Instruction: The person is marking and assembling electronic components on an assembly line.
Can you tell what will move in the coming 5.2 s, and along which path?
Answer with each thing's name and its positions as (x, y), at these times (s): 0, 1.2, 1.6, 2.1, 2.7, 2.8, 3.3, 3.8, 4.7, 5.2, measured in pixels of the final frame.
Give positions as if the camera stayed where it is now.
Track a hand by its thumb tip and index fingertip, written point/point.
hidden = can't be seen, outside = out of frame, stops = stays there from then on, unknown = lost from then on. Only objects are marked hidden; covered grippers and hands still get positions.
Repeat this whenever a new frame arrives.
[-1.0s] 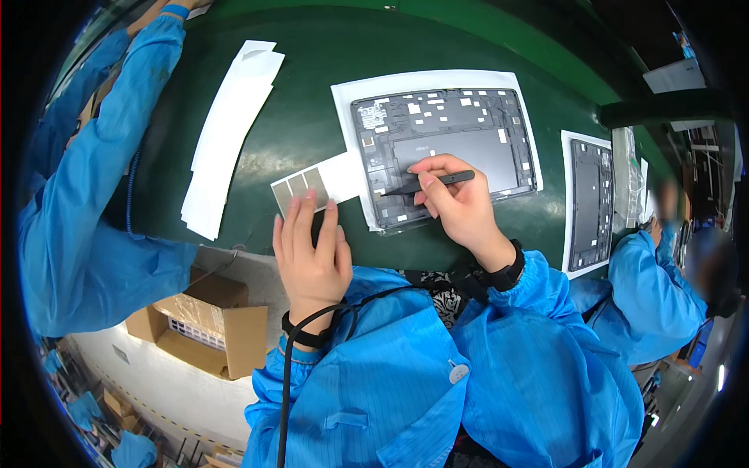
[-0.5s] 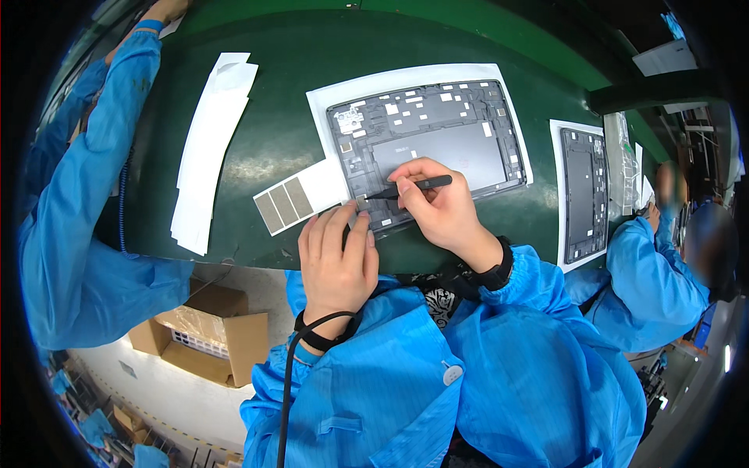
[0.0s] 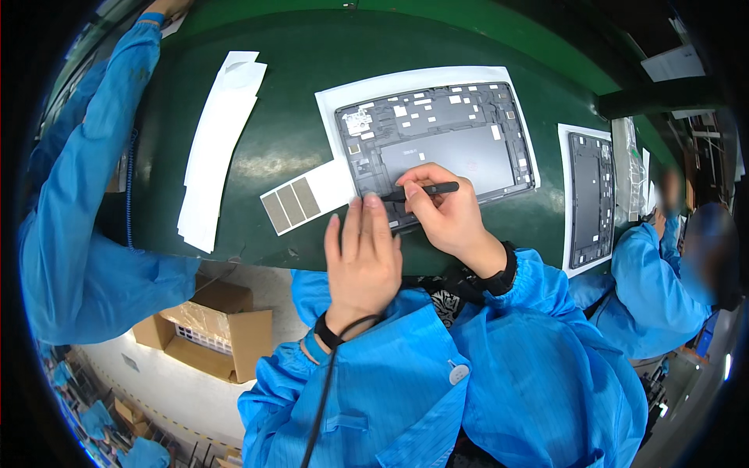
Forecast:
black tweezers: (419, 192) (344, 159) (472, 114) (551, 155) (550, 151) (550, 152) (571, 154) (555, 170) (555, 182) (552, 179)
left hand: (393, 240)/(377, 198) (366, 231)/(356, 199) (355, 229)/(348, 200) (501, 209)/(507, 175) (512, 205)/(525, 166) (511, 208)/(525, 170) (511, 216)/(521, 181) (490, 218)/(494, 188) stops
right hand: (408, 187)/(402, 185) (339, 158)/(330, 159) (474, 109)/(484, 87) (551, 149)/(555, 136) (548, 148)/(552, 140) (548, 147)/(550, 142) (578, 146)/(573, 146) (553, 167)/(554, 165) (558, 176)/(558, 165) (554, 172)/(552, 166)

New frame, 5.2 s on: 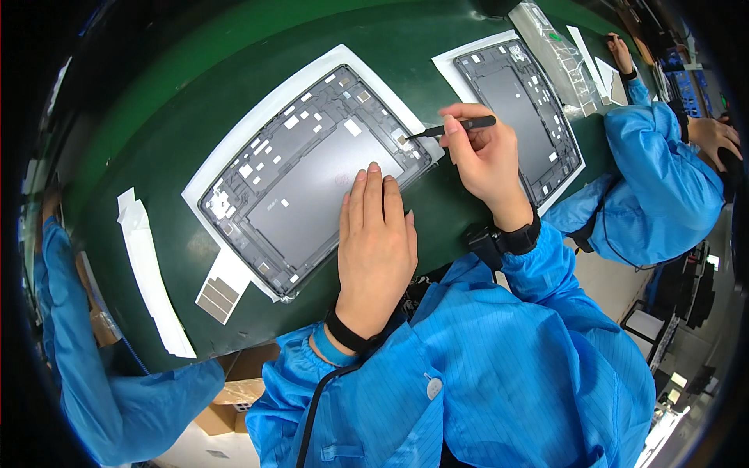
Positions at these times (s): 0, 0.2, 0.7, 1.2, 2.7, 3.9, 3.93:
black tweezers: (452, 128) (450, 130) (445, 131) (497, 109) (536, 206) (522, 129) (512, 125)
gray tablet housing on white sheet: (311, 175) (311, 175) (311, 175) (305, 179) (180, 48) (165, 32) (165, 32)
gray tablet housing on white sheet: (520, 115) (520, 115) (520, 115) (520, 115) (514, 109) (406, 133) (401, 138)
left hand: (404, 215)/(390, 180) (404, 215)/(390, 180) (434, 186)/(414, 139) (445, 172)/(431, 130) (130, 68)/(128, 64) (309, 155)/(304, 166) (312, 176)/(306, 188)
right hand: (448, 120)/(445, 113) (444, 124)/(444, 117) (440, 126)/(442, 120) (507, 99)/(496, 102) (531, 192)/(533, 188) (511, 125)/(513, 127) (501, 121)/(504, 124)

